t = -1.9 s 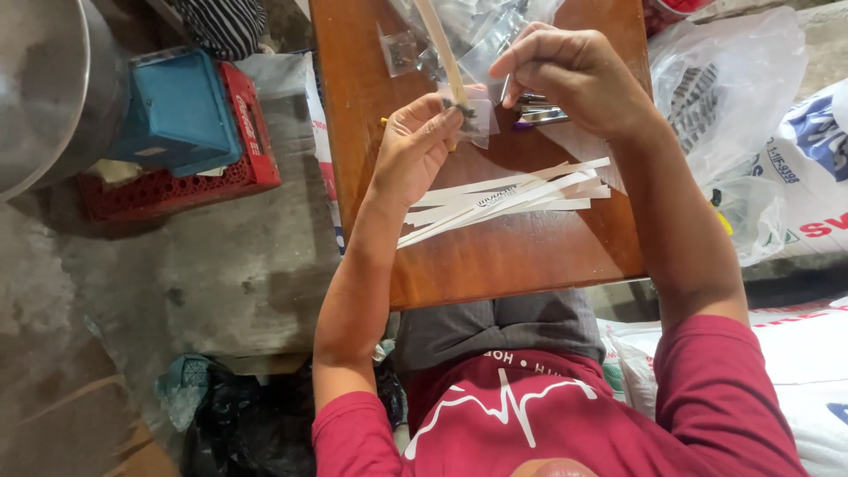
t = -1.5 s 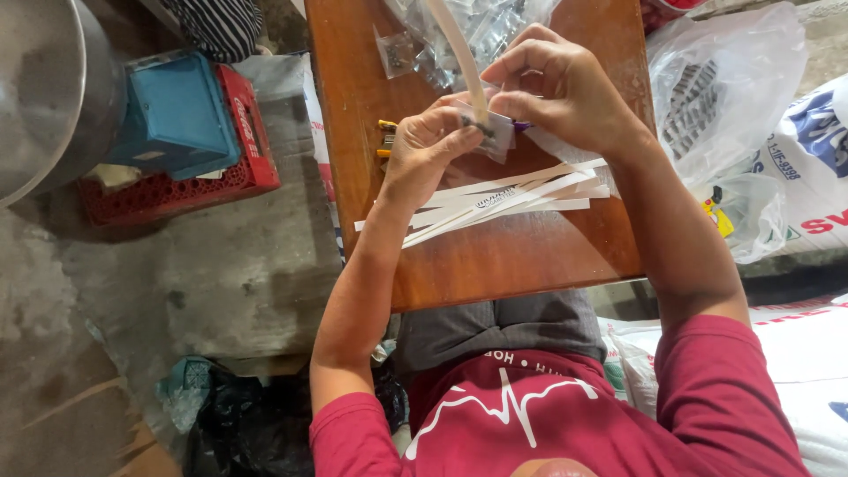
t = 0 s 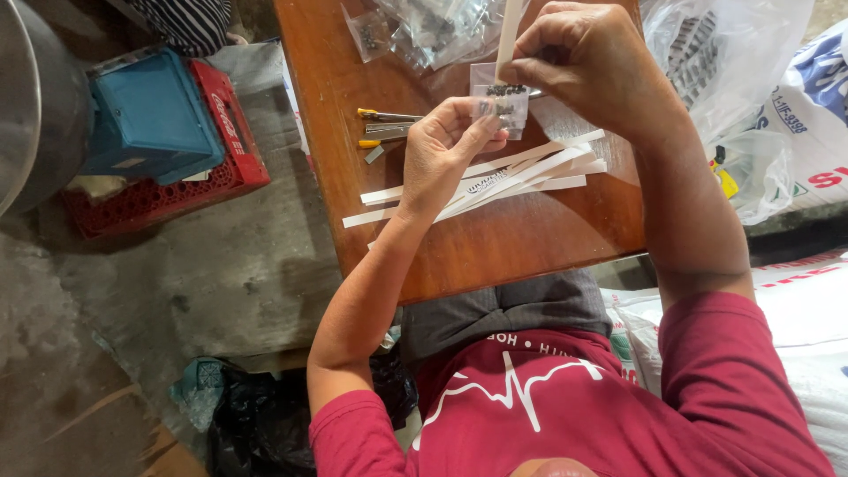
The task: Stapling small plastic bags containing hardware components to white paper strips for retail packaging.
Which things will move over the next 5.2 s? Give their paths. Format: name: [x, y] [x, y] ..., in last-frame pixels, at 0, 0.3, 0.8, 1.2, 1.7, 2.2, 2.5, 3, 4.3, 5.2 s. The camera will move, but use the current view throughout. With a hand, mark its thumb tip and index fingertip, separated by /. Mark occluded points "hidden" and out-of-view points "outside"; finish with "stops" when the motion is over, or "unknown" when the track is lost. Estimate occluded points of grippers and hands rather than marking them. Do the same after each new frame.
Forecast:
white paper strip with attached bag: [510, 34] [506, 36] [491, 46] [474, 50] [472, 53] [455, 50] [478, 51] [492, 44] [480, 41] [599, 72]
small clear bag of hardware: [498, 87] [501, 91] [496, 103] [488, 99] [485, 98] [472, 92] [487, 107] [493, 95] [492, 101] [482, 113]
purple stapler: [535, 93] [535, 93] [535, 93] [535, 93] [535, 93] [535, 93] hidden hidden [547, 65] [518, 98]
left hand: [496, 120]/[497, 114] [491, 123]/[495, 102] [483, 109]/[489, 103] [474, 107]/[479, 101] [471, 104]/[475, 98] [459, 101]/[462, 92] [476, 106]/[478, 102] [455, 94]/[486, 93] [479, 106]/[481, 96] [483, 113]/[482, 97]
right hand: [499, 71]/[514, 73] [501, 71]/[516, 75] [490, 84]/[503, 84] [496, 81]/[495, 72] [500, 71]/[497, 66] [524, 89]/[515, 61] [478, 87]/[486, 86] [486, 81]/[497, 81] [538, 103]/[521, 49] [493, 132]/[487, 90]

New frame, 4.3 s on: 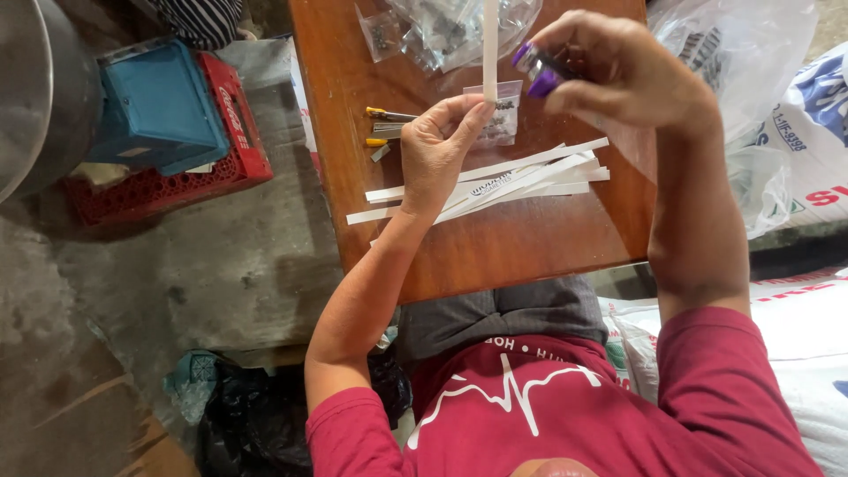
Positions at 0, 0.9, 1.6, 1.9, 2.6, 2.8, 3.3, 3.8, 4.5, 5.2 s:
white paper strip with attached bag: [490, 45] [606, 80] [613, 73] [611, 112] [592, 88] [591, 41] [315, 51] [236, 52] [392, 33] [461, 31]
small clear bag of hardware: [500, 105] [490, 116] [485, 114] [486, 111] [481, 111] [482, 109] [344, 55] [292, 71] [422, 119] [478, 112]
small clear bag of hardware: hidden hidden hidden hidden hidden hidden hidden hidden [449, 78] [490, 84]
purple stapler: [556, 70] [527, 101] [523, 100] [521, 102] [516, 98] [520, 92] [507, 104] [530, 113] stops
left hand: [487, 109]/[489, 99] [490, 116]/[490, 100] [491, 119]/[487, 102] [491, 118]/[487, 101] [487, 117]/[486, 100] [487, 115]/[485, 98] [337, 72]/[319, 54] [263, 72]/[274, 68] [408, 97]/[423, 104] [468, 112]/[473, 105]
right hand: [545, 108]/[531, 54] [500, 135]/[495, 94] [499, 127]/[495, 93] [499, 133]/[494, 94] [487, 120]/[491, 94] [502, 123]/[494, 79] [498, 135]/[505, 84] unknown

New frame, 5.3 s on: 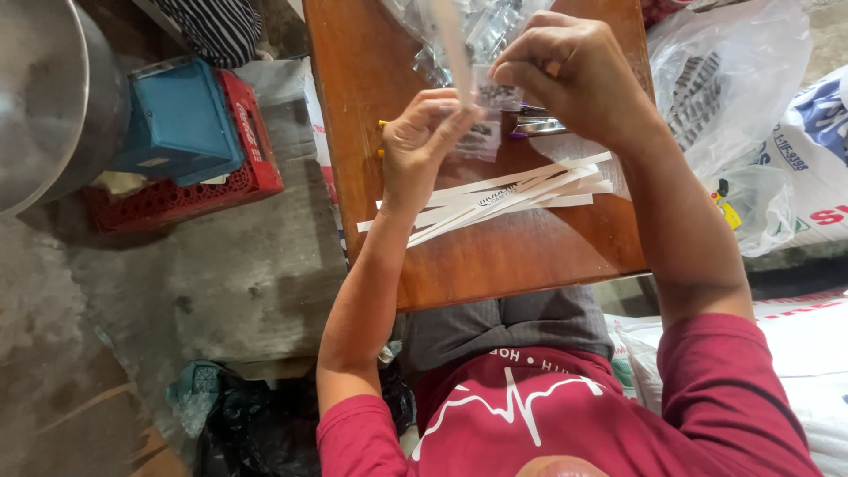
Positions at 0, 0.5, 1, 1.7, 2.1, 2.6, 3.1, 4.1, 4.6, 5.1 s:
white paper strip with attached bag: [453, 48] [456, 55] [479, 52] [489, 52] [486, 55] [481, 58] [476, 60] [469, 60] stops
small clear bag of hardware: [481, 126] [477, 109] [495, 121] [493, 129] stops
small clear bag of hardware: [497, 90] [512, 92] [492, 97] [492, 104] [490, 107] stops
left hand: [469, 116]/[473, 111] [466, 114]/[467, 95] [488, 130]/[483, 100] [469, 118]/[481, 102] [462, 123]/[477, 106] [472, 114]/[478, 104] [468, 112]/[478, 107] [477, 116]/[479, 109] stops
right hand: [491, 71]/[497, 78] [514, 73]/[512, 69] [485, 80]/[494, 79] [485, 83]/[503, 97] [481, 87]/[498, 97] [477, 92]/[493, 99] [475, 95]/[490, 100] [487, 88]/[486, 87] [485, 92]/[489, 92] [487, 86]/[497, 90]

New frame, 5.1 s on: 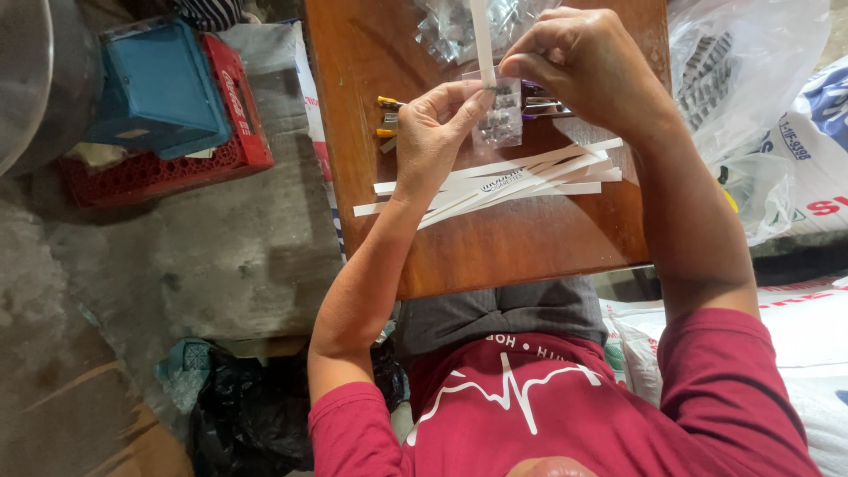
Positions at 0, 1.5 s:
white paper strip with attached bag: [482, 37] [544, 40]
small clear bag of hardware: [498, 90] [502, 108]
left hand: [489, 96]/[490, 87] [506, 114]/[508, 97]
right hand: [503, 62]/[513, 67] [533, 127]/[511, 79]

